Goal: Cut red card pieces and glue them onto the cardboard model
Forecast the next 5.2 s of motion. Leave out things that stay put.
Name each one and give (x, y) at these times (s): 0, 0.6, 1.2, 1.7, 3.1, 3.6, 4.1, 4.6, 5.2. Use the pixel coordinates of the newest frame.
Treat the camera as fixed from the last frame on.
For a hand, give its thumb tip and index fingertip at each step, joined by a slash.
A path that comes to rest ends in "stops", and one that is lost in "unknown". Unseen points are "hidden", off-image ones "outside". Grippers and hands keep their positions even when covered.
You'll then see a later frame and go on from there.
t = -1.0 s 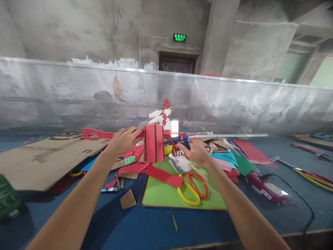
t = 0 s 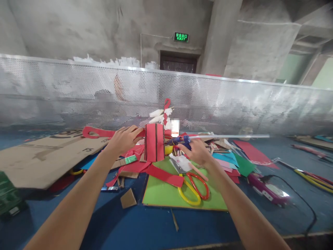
red cardboard model with handle: (155, 142) (154, 142) (153, 142) (152, 142) (153, 142) (157, 146) (157, 149) (148, 129) (147, 128)
blue hot glue gun: (184, 141) (183, 142) (182, 143) (180, 146) (180, 146) (186, 138) (193, 133) (190, 137) (194, 147)
left hand: (142, 137)/(143, 131) (141, 137)/(143, 131) (141, 137)/(142, 131) (140, 137)/(141, 131) (140, 137)/(142, 131) (144, 139)/(146, 133) (144, 140)/(149, 134) (135, 130)/(135, 122) (133, 129)/(135, 123)
right hand: (179, 144)/(183, 149) (178, 147)/(185, 152) (178, 146)/(184, 152) (177, 150)/(182, 154) (177, 150)/(181, 154) (181, 142)/(185, 147) (187, 136)/(187, 136) (187, 148)/(191, 147) unknown

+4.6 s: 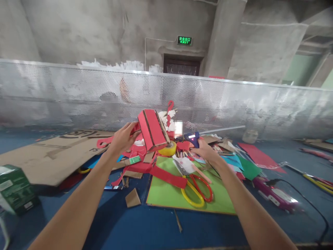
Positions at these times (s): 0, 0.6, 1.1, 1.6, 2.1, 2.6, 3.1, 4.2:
red cardboard model with handle: (152, 131) (151, 130) (154, 136) (150, 131) (146, 130) (146, 130) (146, 129) (160, 139)
blue hot glue gun: (194, 138) (198, 149) (201, 155) (202, 162) (202, 162) (202, 162) (202, 162) hidden
brown cardboard strip with green label: (127, 162) (127, 162) (127, 162) (127, 162) (127, 162) (122, 164) (116, 166) hidden
left hand: (140, 131)/(140, 123) (138, 130)/(140, 124) (142, 134)/(143, 128) (138, 131)/(137, 126) (134, 131)/(132, 128) (134, 131)/(132, 127) (133, 131)/(131, 127) (147, 137)/(147, 130)

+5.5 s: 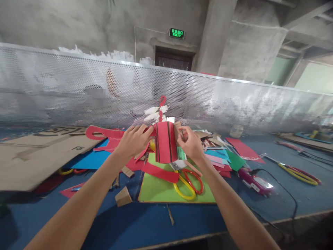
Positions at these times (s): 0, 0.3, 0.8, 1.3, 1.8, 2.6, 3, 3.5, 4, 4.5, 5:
red cardboard model with handle: (165, 142) (165, 142) (165, 142) (164, 141) (162, 141) (161, 143) (160, 143) (155, 142) (158, 140) stops
brown cardboard strip with green label: (180, 139) (180, 138) (179, 138) (176, 138) (172, 139) (170, 141) (169, 140) (163, 139) (167, 135) (167, 140) (167, 140)
left hand: (150, 137)/(152, 130) (151, 137)/(153, 130) (150, 137)/(152, 129) (149, 136)/(152, 128) (146, 135)/(151, 127) (146, 137)/(150, 130) (146, 138)/(150, 130) (142, 137)/(144, 129) (145, 135)/(146, 127) stops
right hand: (180, 136)/(178, 130) (180, 136)/(179, 130) (180, 136)/(178, 130) (176, 136)/(173, 127) (169, 141)/(179, 121) (167, 148)/(168, 127) (166, 150)/(165, 130) (158, 152)/(158, 133) (163, 146)/(161, 130) (166, 152)/(161, 135) (162, 156)/(159, 136)

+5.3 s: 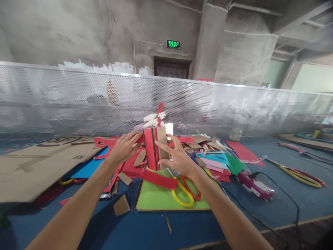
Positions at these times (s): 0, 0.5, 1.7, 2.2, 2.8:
brown cardboard strip with green label: (163, 147) (162, 145) (158, 151) (160, 150) (162, 152)
right hand: (158, 162)/(155, 143) (163, 154)/(161, 135) (157, 160)/(154, 142) (156, 162)/(154, 143) (159, 156)/(162, 136)

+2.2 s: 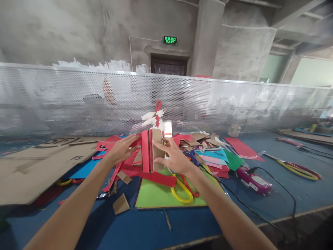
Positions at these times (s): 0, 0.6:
right hand: (154, 160)/(152, 141) (158, 154)/(160, 134)

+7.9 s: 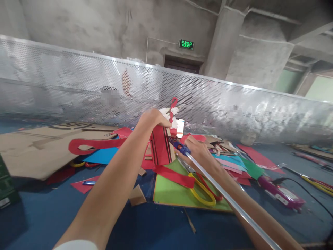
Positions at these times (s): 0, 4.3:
blue hot glue gun: (182, 149) (209, 144)
right hand: (178, 149)/(184, 152) (208, 153)/(208, 149)

